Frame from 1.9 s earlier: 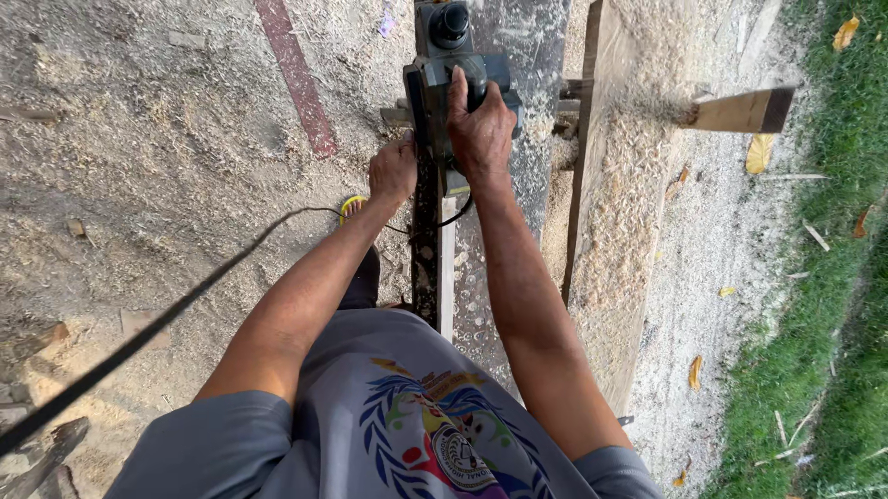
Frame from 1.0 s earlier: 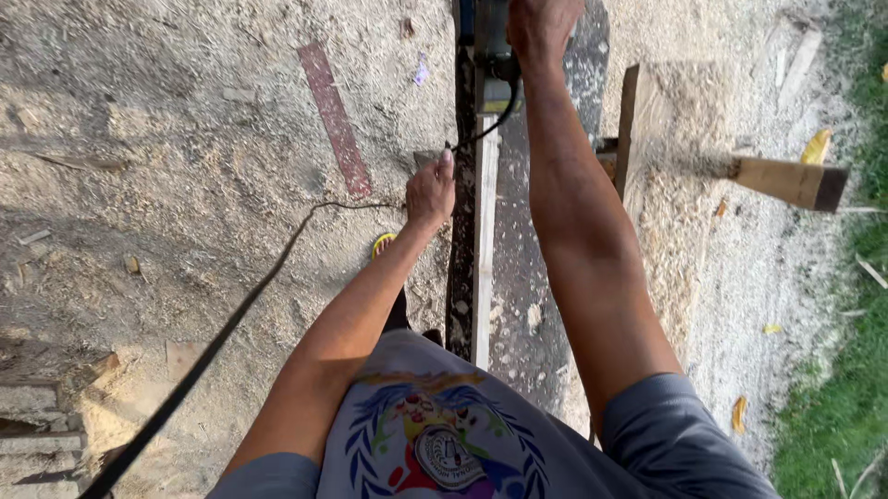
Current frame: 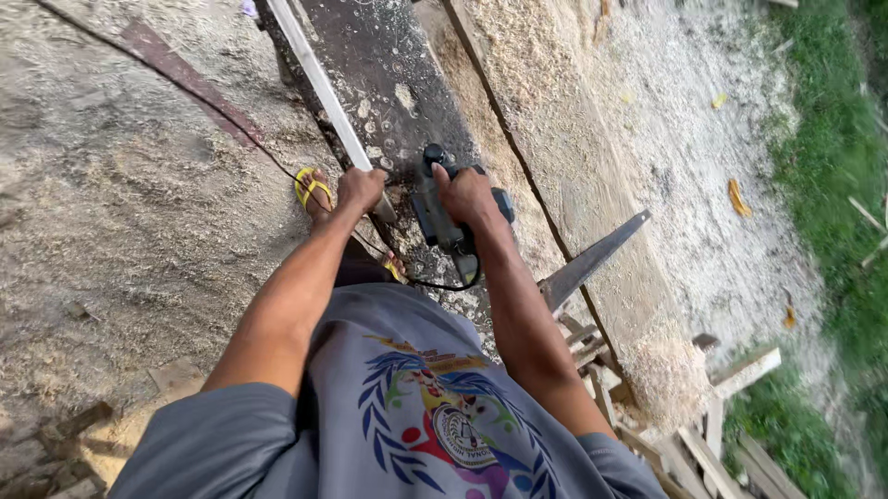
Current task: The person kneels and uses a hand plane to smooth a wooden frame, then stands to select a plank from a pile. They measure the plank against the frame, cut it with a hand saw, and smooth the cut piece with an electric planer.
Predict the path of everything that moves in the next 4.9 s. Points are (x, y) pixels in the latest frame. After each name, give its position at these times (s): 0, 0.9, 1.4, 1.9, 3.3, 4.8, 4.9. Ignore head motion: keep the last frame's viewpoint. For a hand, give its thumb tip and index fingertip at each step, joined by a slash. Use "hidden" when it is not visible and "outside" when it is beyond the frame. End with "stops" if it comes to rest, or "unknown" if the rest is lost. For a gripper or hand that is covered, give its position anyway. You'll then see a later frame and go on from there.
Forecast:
dark green electric planer: (455, 208) (424, 173) (427, 175) (446, 194) (386, 174) (318, 52) (310, 41)
long pale wooden plank: (322, 86) outside outside (328, 67) (317, 48) stops
left hand: (381, 168)/(373, 181) (290, 6)/outside (281, 8)/outside (380, 142)/(384, 163) (376, 131)/(360, 127) (287, 40)/(280, 49) (282, 33)/(275, 42)
right hand: (435, 167)/(454, 197) (379, 128)/(394, 131) (384, 127)/(402, 139) (424, 149)/(431, 162) (376, 183)/(402, 191) (301, 45)/(332, 62) (295, 33)/(327, 51)

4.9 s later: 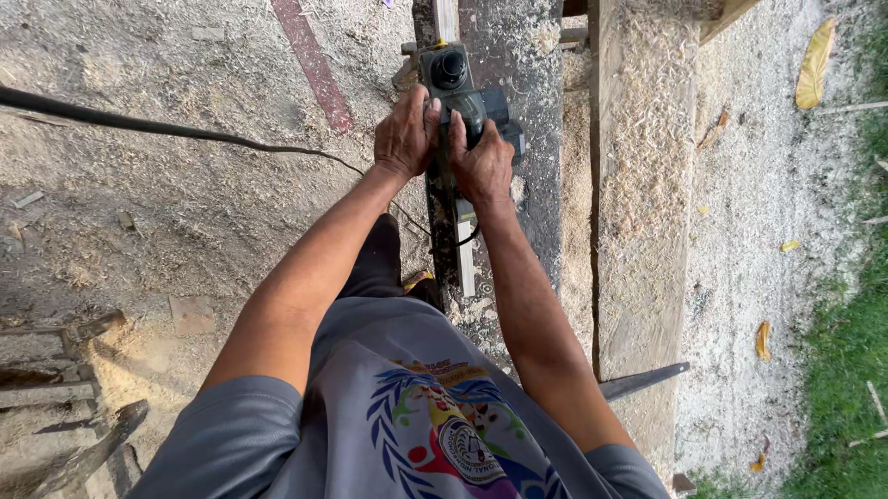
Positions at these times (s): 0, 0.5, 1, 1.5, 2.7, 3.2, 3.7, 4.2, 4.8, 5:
dark green electric planer: (461, 119) (458, 80) (456, 27) outside hidden (520, 181) (517, 292) (507, 249) stops
long pale wooden plank: (450, 90) (450, 90) (450, 90) (450, 90) (450, 90) (449, 111) (437, 127) (486, 131) (500, 93) (475, 137)
left hand: (437, 102)/(425, 101) (436, 71)/(424, 60) (435, 26)/(419, 7) outside outside (445, 149)/(428, 158) (459, 207)/(443, 203) (459, 144)/(506, 144) (470, 114)/(512, 98) (469, 179)/(497, 173)
right hand: (453, 116)/(472, 134) (452, 70)/(470, 90) (448, 11)/(471, 35) outside unknown

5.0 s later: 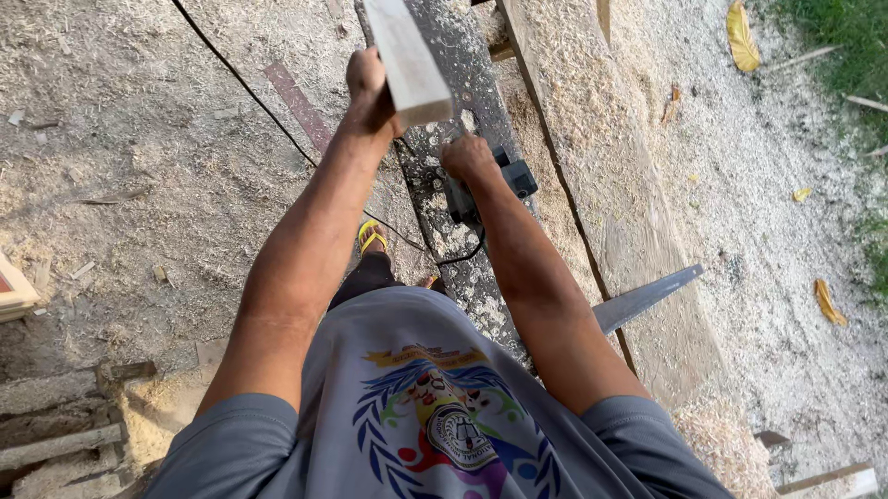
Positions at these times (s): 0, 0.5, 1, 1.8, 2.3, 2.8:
dark green electric planer: (477, 187) (481, 192) (488, 202) (487, 229) (458, 245) (438, 189)
long pale wooden plank: (402, 49) (404, 48) (401, 82) (414, 127) (413, 127) (409, 111)
left hand: (388, 44)/(415, 49) (407, 45)/(410, 51) (454, 127)/(401, 130) (442, 176)/(426, 187) (414, 147)/(413, 123) (417, 111)/(413, 120)
right hand: (445, 144)/(459, 160) (451, 146)/(460, 168) (468, 148)/(481, 173) (487, 204)/(502, 227) (454, 254)/(474, 267) (434, 192)/(452, 206)

